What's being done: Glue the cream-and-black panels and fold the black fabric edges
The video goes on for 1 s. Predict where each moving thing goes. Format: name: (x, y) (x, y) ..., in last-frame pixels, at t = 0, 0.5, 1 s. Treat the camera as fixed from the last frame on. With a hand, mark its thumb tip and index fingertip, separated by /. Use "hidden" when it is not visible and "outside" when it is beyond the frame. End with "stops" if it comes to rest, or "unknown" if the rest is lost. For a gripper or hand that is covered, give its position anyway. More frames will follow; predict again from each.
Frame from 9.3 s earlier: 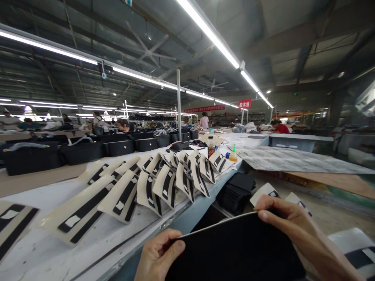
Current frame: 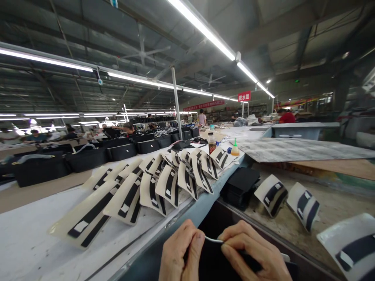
black fabric panel with cream backing: (214, 261) (210, 248) (224, 263)
left hand: (201, 233)/(205, 255) (198, 231)/(204, 238) (209, 242)/(218, 256)

